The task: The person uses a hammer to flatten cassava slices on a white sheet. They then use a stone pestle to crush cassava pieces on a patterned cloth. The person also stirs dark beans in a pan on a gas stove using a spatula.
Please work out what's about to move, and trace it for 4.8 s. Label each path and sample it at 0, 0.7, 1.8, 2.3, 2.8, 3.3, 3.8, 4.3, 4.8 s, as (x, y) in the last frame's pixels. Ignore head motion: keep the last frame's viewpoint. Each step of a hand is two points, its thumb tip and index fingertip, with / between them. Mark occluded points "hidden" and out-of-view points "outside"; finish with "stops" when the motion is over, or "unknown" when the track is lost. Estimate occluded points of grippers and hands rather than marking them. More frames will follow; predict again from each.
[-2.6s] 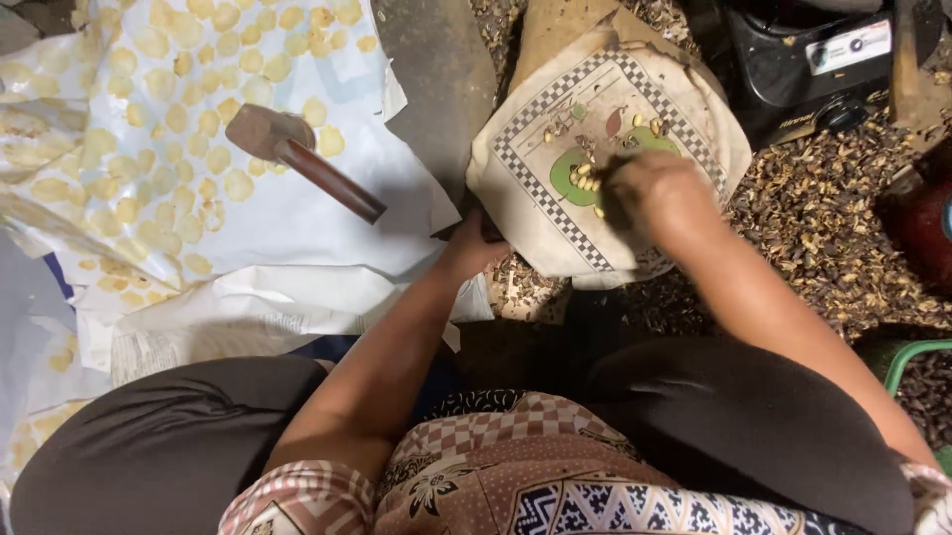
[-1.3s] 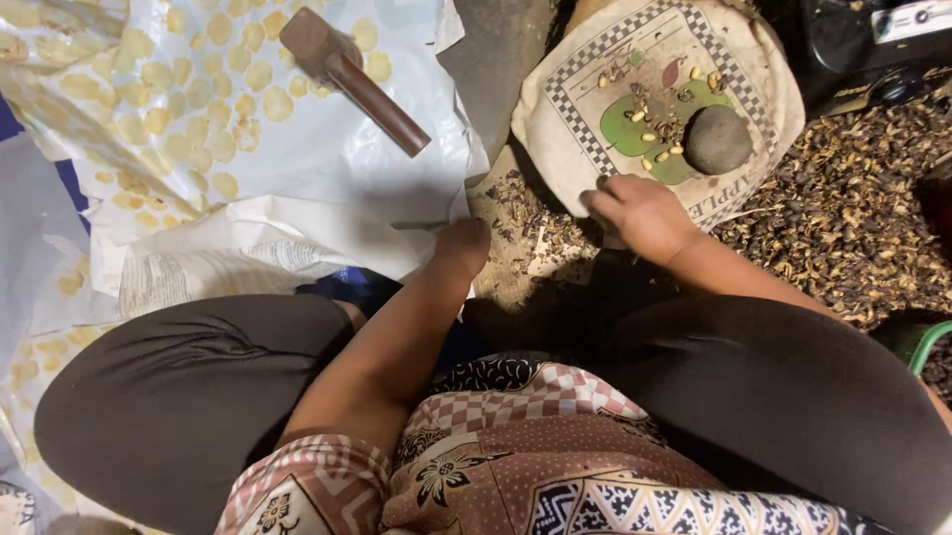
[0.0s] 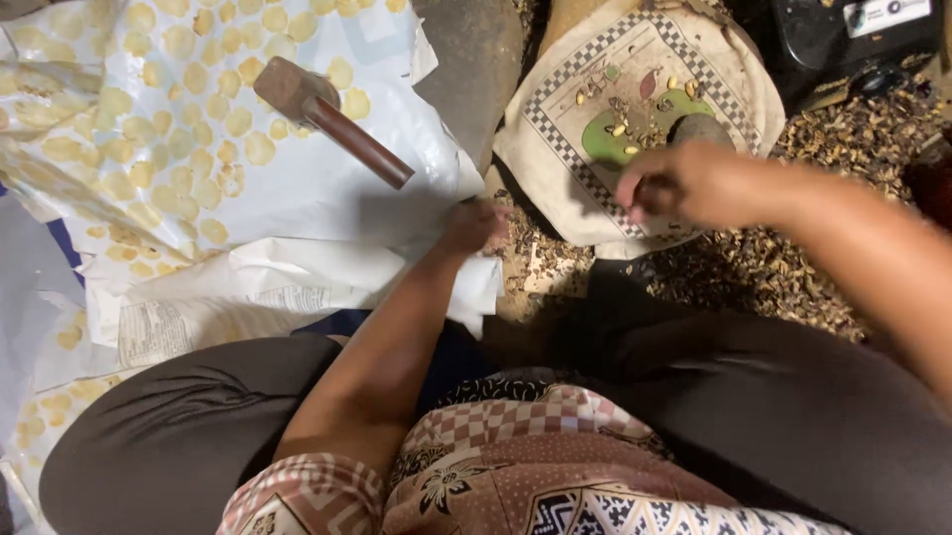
round grey stone pestle: (699, 135) (699, 135) (699, 135) (699, 135) (699, 135) (699, 135) (699, 135) (798, 133) (710, 157)
left hand: (500, 217)/(509, 215) (527, 256)/(529, 259) (545, 310)/(541, 314) (645, 162)/(650, 177) (666, 163)/(671, 145) (673, 164)/(677, 152) (671, 132)/(667, 156) (639, 124)/(635, 159) (656, 158)/(644, 158)
right hand: (648, 203)/(630, 208) (503, 199)/(506, 193) (540, 245)/(527, 216) (673, 166)/(690, 166) (686, 163)/(685, 161) (713, 150)/(708, 176) (705, 110)/(714, 120) (734, 174)/(752, 146) (671, 198)/(679, 169)

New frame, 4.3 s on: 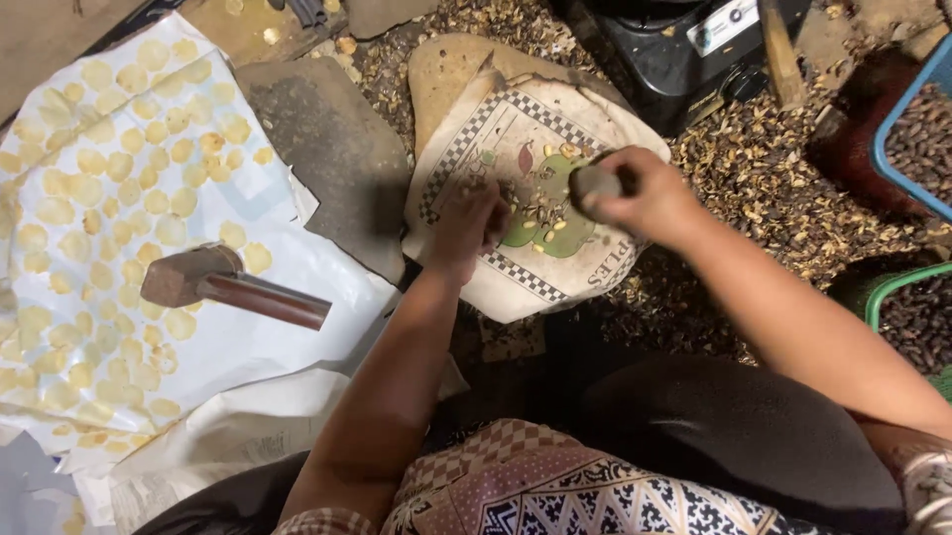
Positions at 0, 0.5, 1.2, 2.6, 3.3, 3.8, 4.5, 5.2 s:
round grey stone pestle: (597, 190) (546, 217) (593, 174) (550, 158) (600, 137) stops
handful of pale yellow kernels: hidden hidden hidden hidden (548, 195) (492, 231) (480, 232) (415, 214)
left hand: (495, 185)/(503, 216) (522, 210)/(513, 211) (483, 176)/(500, 179) (474, 184)/(483, 193) (495, 197)/(505, 190) (486, 195)/(493, 206) (473, 196)/(486, 205) (399, 183)/(431, 178)
right hand: (595, 205)/(605, 174) (551, 238)/(551, 209) (583, 195)/(588, 151) (560, 171)/(561, 165) (547, 251)/(539, 241) (526, 211)/(526, 199) (573, 213)/(574, 199) (487, 161)/(467, 111)

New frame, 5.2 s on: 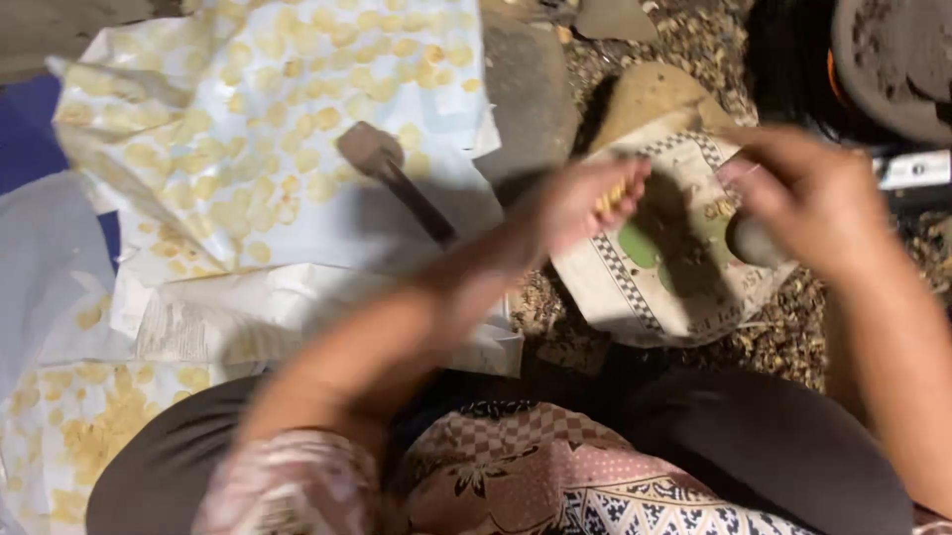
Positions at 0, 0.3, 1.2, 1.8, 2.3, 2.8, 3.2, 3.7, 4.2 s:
metal hammer with brown handle: (391, 175) (391, 175) outside (508, 80) (485, 81) (481, 111) (475, 105) (473, 121) (481, 81)
handful of pale yellow kernels: (611, 196) (343, 35) (299, 94) (299, 94) (299, 94) hidden hidden hidden hidden
left hand: (629, 162)/(649, 173) outside (475, 124)/(471, 123) (377, 127)/(378, 112) (435, 118)/(434, 89) (389, 135)/(380, 113) (403, 132)/(402, 121) (417, 138)/(408, 96) (375, 146)/(364, 130)
right hand: (731, 177)/(734, 133) (484, 163)/(486, 138) (516, 50)/(509, 94) (478, 112)/(521, 113) (468, 111)/(507, 116) (478, 126)/(511, 129) (471, 125)/(508, 128) (480, 151)/(509, 149) (462, 120)/(502, 119)

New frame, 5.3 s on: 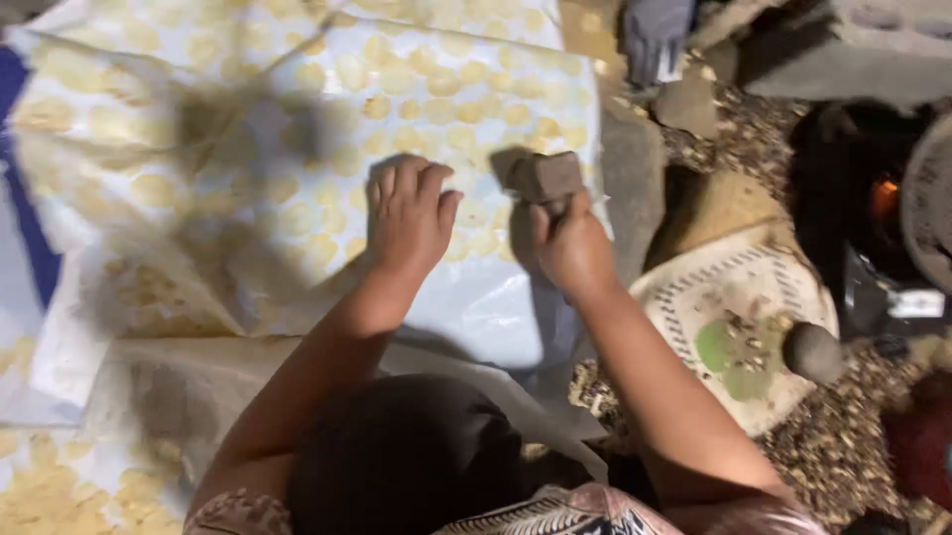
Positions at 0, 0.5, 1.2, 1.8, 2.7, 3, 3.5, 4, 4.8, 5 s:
metal hammer with brown handle: (552, 190) (536, 160) (530, 133) (565, 284) (757, 228) (576, 229) (584, 207) (559, 238) (621, 221) (528, 239)
white plastic sheet with yellow slices: (327, 178) (327, 178) (315, 181) (321, 170) (332, 199) (331, 184) stops
left hand: (464, 192)/(456, 169) (469, 194)/(476, 178) (456, 209)/(424, 152) (456, 174)/(426, 128) (544, 206)/(550, 169) (431, 201)/(430, 179) (499, 229)/(515, 212) (443, 191)/(430, 159) (505, 219)/(493, 221) (452, 222)/(450, 203)
right hand: (537, 208)/(572, 207) (529, 191)/(561, 185) (522, 164)/(560, 156) (549, 296)/(579, 302) (671, 252)/(633, 288) (560, 243)/(592, 232) (564, 228)/(596, 226) (542, 256)/(580, 249) (583, 248)/(593, 272) (524, 256)/(551, 253)

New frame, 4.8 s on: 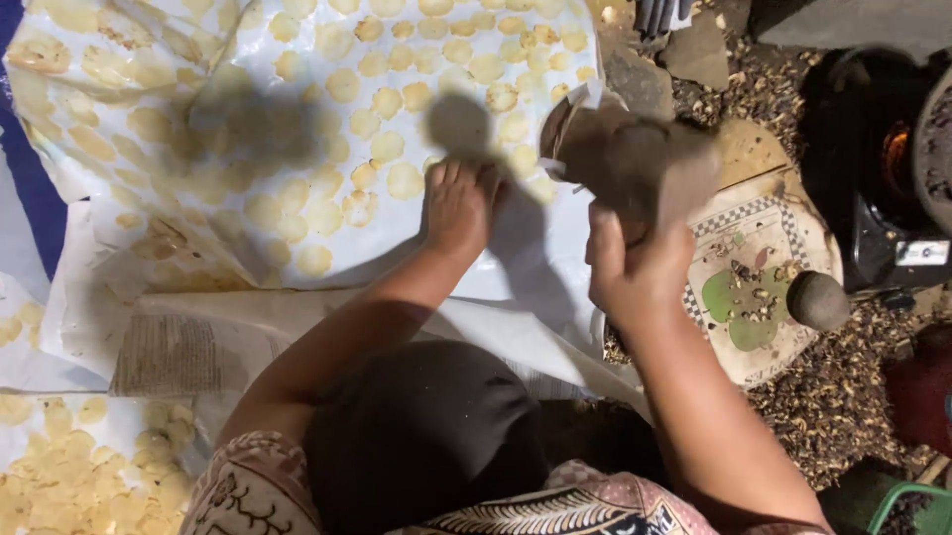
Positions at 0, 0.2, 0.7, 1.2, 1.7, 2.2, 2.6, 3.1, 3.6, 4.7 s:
metal hammer with brown handle: (637, 178) (533, 205) (550, 212) (590, 202) (543, 170) (519, 211) (573, 256) (619, 288) (619, 288) (571, 244)
white plastic sheet with yellow slices: (320, 134) (320, 134) (320, 134) (320, 134) (320, 134) (344, 133) (403, 128) (445, 140) (375, 121) (375, 121)
left hand: (508, 190)/(496, 192) (454, 192)/(452, 172) (399, 173)/(397, 161) (469, 199)/(469, 189) (438, 176)/(426, 142) (447, 183)/(426, 136) (441, 159)/(423, 112) (451, 206)/(433, 144) (419, 336)/(430, 278) (466, 221)/(477, 214)
right hand: (591, 215)/(600, 240) (527, 227)/(555, 225) (541, 226)/(576, 228) (550, 224)/(553, 227) (520, 204)/(560, 199) (509, 229)/(541, 215) (531, 270)/(560, 247) (776, 329)/(772, 327) (764, 313)/(769, 312) (562, 269)/(585, 249)

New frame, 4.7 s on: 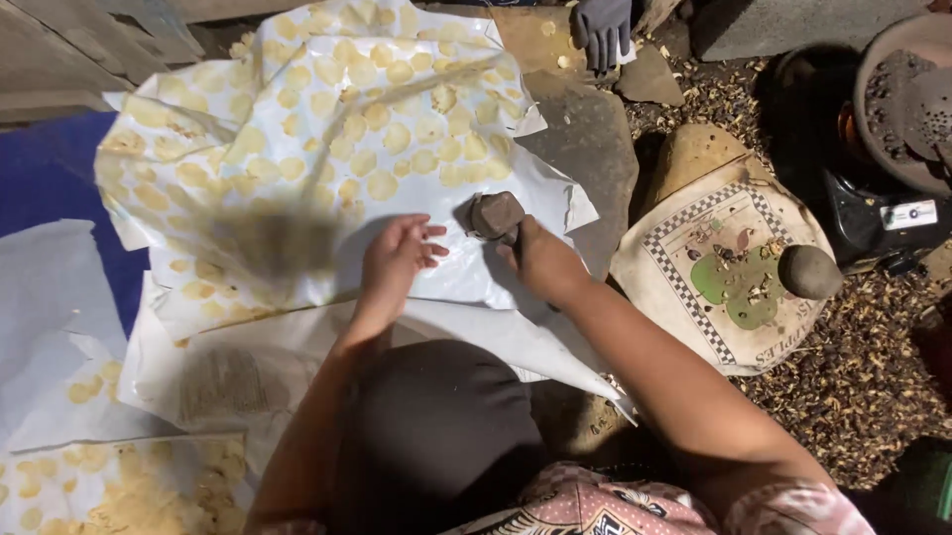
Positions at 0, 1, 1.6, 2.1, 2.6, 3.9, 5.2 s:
metal hammer with brown handle: (503, 226) (519, 160) (458, 145) (516, 175) stops
slotted metal spatula with wooden handle: (934, 131) (934, 131) (934, 131) (934, 131) outside outside outside
left hand: (414, 228)/(425, 223) (454, 187)/(442, 154) (433, 205)/(392, 166) (404, 217)/(372, 160) unknown
right hand: (506, 251)/(527, 232) (515, 186)/(545, 184) (454, 174)/(484, 168) (784, 247)/(788, 251) (951, 295)/outside (904, 262)/(896, 259) (900, 249)/(899, 241)

